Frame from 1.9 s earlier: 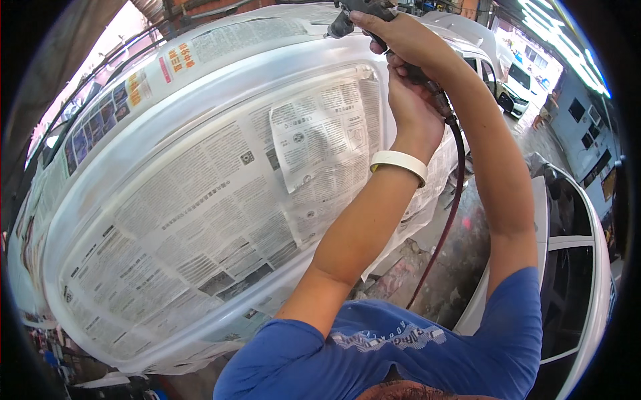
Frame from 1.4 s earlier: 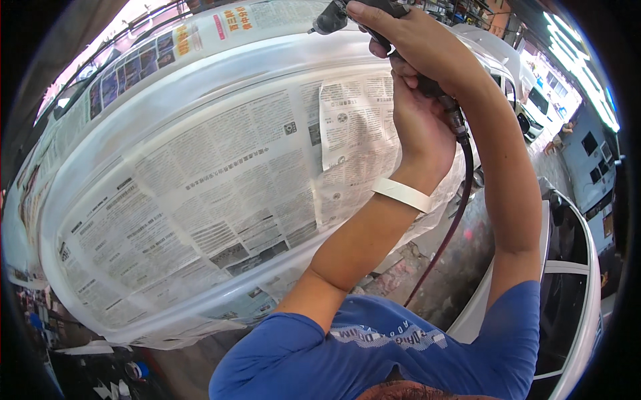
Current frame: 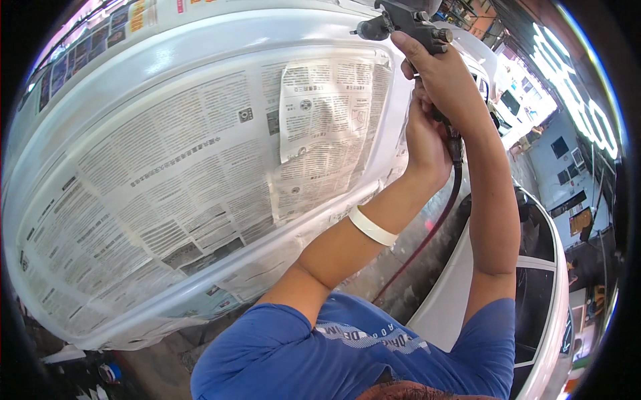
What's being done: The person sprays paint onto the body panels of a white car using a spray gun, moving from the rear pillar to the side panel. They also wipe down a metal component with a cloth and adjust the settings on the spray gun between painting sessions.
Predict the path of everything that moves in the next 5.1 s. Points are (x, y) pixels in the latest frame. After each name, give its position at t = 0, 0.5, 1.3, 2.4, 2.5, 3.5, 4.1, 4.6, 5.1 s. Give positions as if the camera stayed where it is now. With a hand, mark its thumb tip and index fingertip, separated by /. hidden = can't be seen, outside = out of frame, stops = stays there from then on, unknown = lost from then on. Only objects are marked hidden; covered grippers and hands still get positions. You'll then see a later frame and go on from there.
gray spray gun with paint cup: (413, 22) (454, 43) (442, 31) (92, 69) (76, 82) (20, 192) outside outside (104, 68)
red air hose: (439, 226) (443, 220) (437, 233) (297, 308) (287, 309) (206, 338) (369, 327) (391, 293) (295, 313)
left hand: (418, 90)/(434, 90) (449, 96)/(464, 95) (439, 90)/(454, 91) (114, 72)/(127, 81) (99, 82)/(112, 91) (24, 183)/(32, 188) (308, 64)/(339, 85) (370, 95)/(403, 82) (179, 135)/(194, 120)
right hand: (394, 39)/(411, 69) (442, 53)/(446, 74) (433, 38)/(428, 57) unknown

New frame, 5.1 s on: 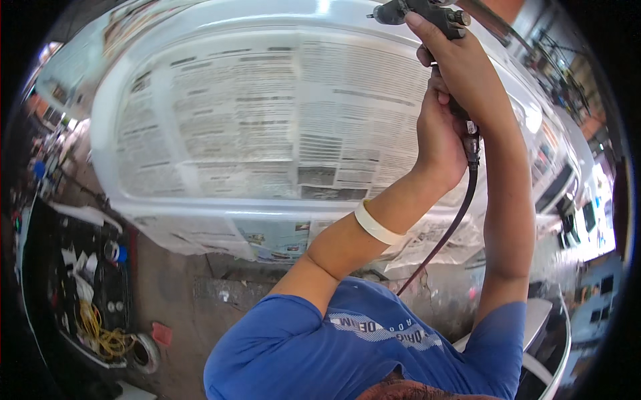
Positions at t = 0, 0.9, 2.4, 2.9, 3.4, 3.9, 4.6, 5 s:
gray spray gun with paint cup: (429, 14) (169, 165) (121, 16) (105, 22) (66, 74) (79, 71) (366, 54) (464, 226)
red air hose: (451, 232) (321, 263) (237, 258) (233, 249) (231, 236) (236, 262) (349, 271) (389, 301)
left hand: (435, 83)/(453, 83) (210, 189)/(183, 170) (132, 15)/(130, 31) (112, 20)/(115, 35) (74, 71)/(81, 80) (93, 68)/(96, 81) (390, 64)/(358, 59) (466, 238)/(460, 233)
right hand: (405, 18)/(426, 52) (211, 212)/(191, 177) (344, 280)/(344, 280) (342, 277)/(341, 278) (342, 277)/(339, 277) (344, 276)/(341, 276) (366, 288)/(360, 290) (385, 313)/(387, 303)

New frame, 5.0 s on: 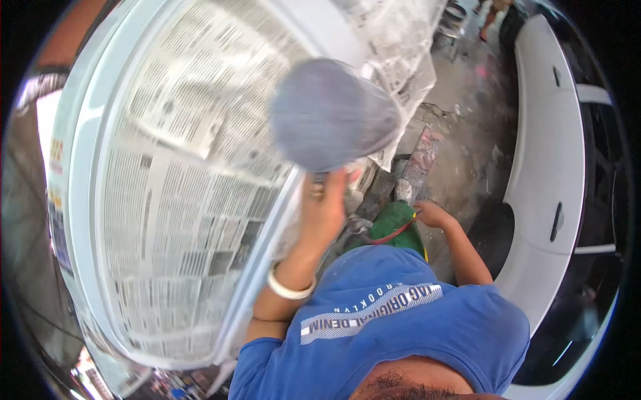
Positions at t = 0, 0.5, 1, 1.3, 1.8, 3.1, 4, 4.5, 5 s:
gray spray gun with paint cup: (325, 150) (463, 150) (448, 147) (429, 153) (427, 146) (437, 169) (453, 151) (455, 137) (461, 150)
red air hose: (389, 238) hidden hidden hidden hidden hidden (429, 165) (430, 163) (440, 181)
left hand: (337, 164)/(338, 151) (463, 167)/(447, 133) (421, 192)/(420, 191) (392, 175)/(396, 180) (372, 172)/(382, 178) (378, 222)/(381, 218) (391, 221)/(382, 216) (428, 204)/(426, 190) (436, 214)/(434, 198)
right hand: (420, 216)/(413, 206) (435, 175)/(453, 154) (444, 165)/(445, 150) (434, 177)/(433, 163) (426, 170)/(423, 163) (440, 193)/(437, 181) (447, 165)/(452, 155) (441, 148)/(443, 145) (453, 164)/(456, 155)

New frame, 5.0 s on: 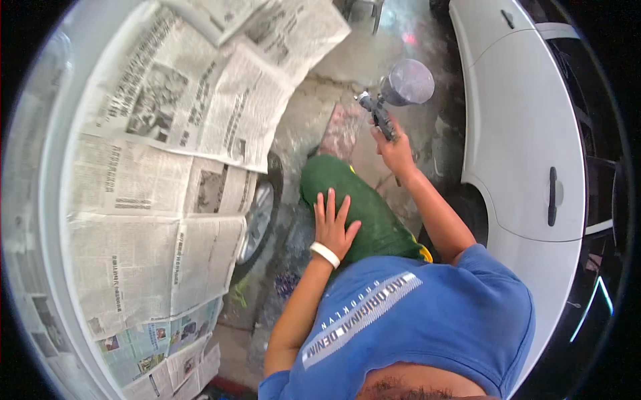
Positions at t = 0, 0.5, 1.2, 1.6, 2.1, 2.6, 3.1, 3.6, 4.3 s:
gray spray gun with paint cup: (386, 105) (426, 112) (512, 68) (491, 49) (461, 6) outside outside outside outside
red air hose: (355, 166) (378, 196) (448, 135) (453, 91) (434, 34) outside outside outside outside
left hand: (358, 223)/(348, 198) (374, 200)/(342, 184) (369, 167)/(361, 170) (404, 116)/(393, 124) (401, 53)/(392, 61) (401, 15)/(394, 22) outside outside outside
right hand: (374, 130)/(379, 115) (409, 129)/(392, 128) (506, 73)/(500, 71) (490, 56)/(487, 51) (458, 9)/(458, 8) outside outside outside outside

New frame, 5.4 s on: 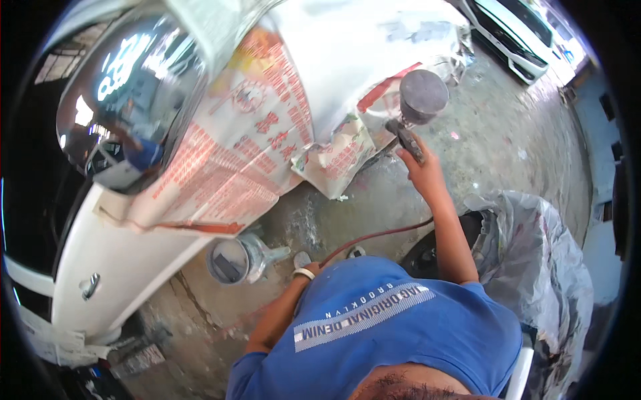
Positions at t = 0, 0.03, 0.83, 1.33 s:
gray spray gun with paint cup: (409, 126) (417, 130) (524, 126) (492, 70)
red air hose: (373, 235) (376, 235) (455, 192) (462, 149)
left hand: (331, 265)/(325, 267) (332, 263)/(326, 265) (411, 208)/(405, 213) (404, 190)/(400, 201)
right hand: (403, 150)/(412, 135) (407, 150)/(415, 135) (515, 136)/(512, 136) (485, 72)/(483, 81)

